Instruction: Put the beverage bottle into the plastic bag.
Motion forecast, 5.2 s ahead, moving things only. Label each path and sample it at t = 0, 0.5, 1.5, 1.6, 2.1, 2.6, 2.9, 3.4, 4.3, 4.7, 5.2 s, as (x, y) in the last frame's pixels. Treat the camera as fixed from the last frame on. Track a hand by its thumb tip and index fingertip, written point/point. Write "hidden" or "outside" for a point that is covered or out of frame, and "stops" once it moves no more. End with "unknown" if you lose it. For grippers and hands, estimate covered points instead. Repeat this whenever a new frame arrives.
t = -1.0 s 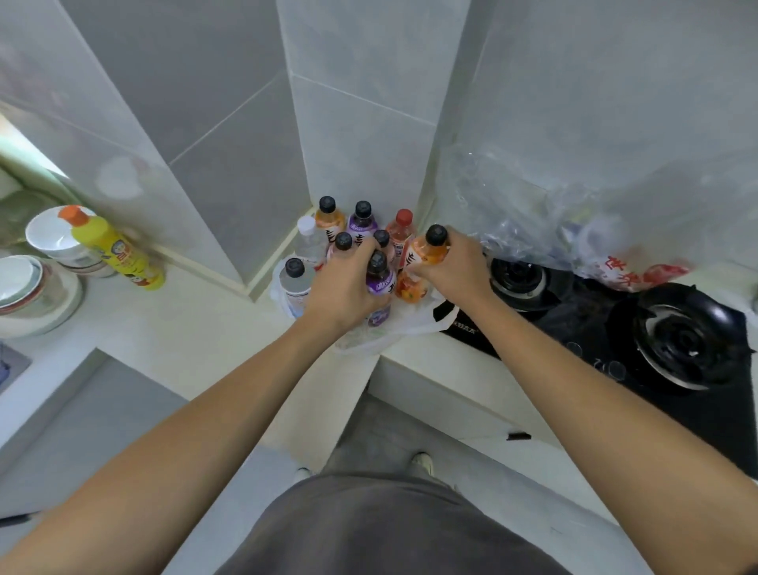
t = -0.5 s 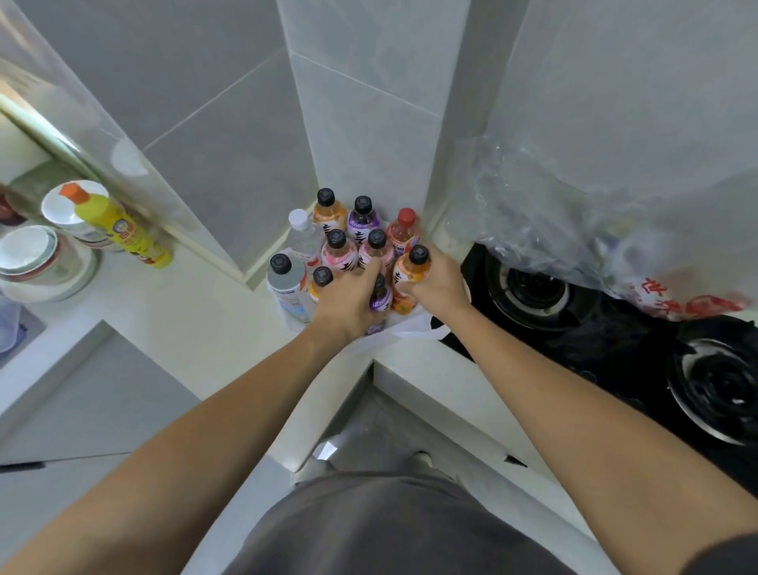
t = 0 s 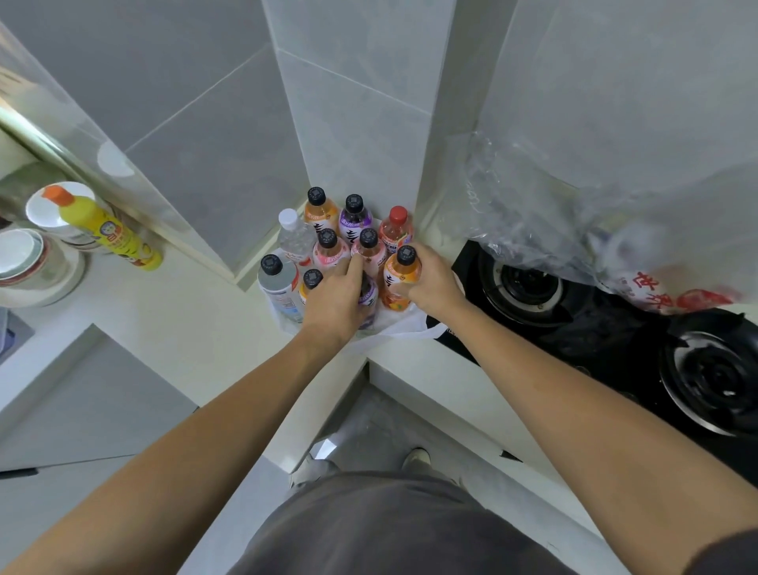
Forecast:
orange drink bottle with black cap: (399, 277) (397, 280) (380, 273) (380, 273) (380, 273) (380, 273) (380, 273) (380, 273) (380, 273) hidden hidden
purple drink bottle with black cap: (367, 299) (358, 298) (358, 298) (358, 298) (358, 298) (358, 298) (358, 298) (358, 298) (358, 298) (343, 280) (332, 301)
white plastic bag with green print: (377, 330) (377, 330) (348, 324) (348, 325) (338, 323) (338, 318) (340, 321) (345, 313) (302, 280) (297, 277) (281, 279)
left hand: (367, 307)/(358, 276) (325, 275)/(310, 263) (286, 264)/(275, 253) (291, 265)/(278, 246) (256, 238)/(253, 254) (244, 254)/(268, 261) (263, 280)/(269, 265) (255, 291)/(253, 280) (262, 141)/(258, 160) (280, 116)/(262, 147) (266, 68)/(237, 109)
right hand: (391, 292)/(398, 254) (400, 291)/(409, 256) (429, 299)/(424, 302) (432, 291)/(426, 295) (420, 257)/(410, 272) (416, 250)/(404, 261) (415, 257)/(403, 268) (411, 262)/(398, 271) (399, 205)/(382, 211) (382, 170)/(367, 183) (409, 164)/(381, 176)

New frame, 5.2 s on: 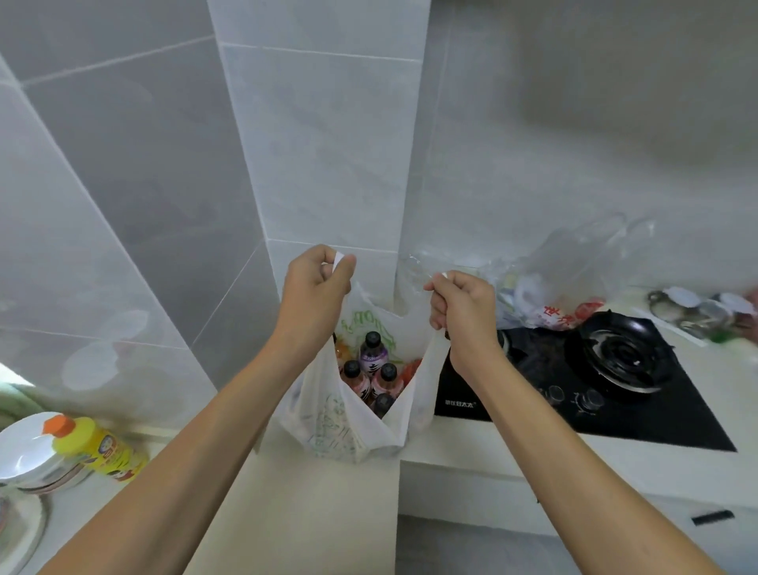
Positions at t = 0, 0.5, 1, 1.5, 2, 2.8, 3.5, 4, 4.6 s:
purple drink bottle with black cap: (383, 405) (524, 453) outside outside outside outside outside outside outside
white plastic bag with green print: (358, 397) (549, 442) outside outside outside outside outside outside outside
left hand: (348, 257)/(332, 284) (568, 261)/(570, 285) outside outside outside outside outside outside outside
right hand: (435, 284)/(429, 295) (652, 319)/(645, 331) outside outside outside outside outside outside outside

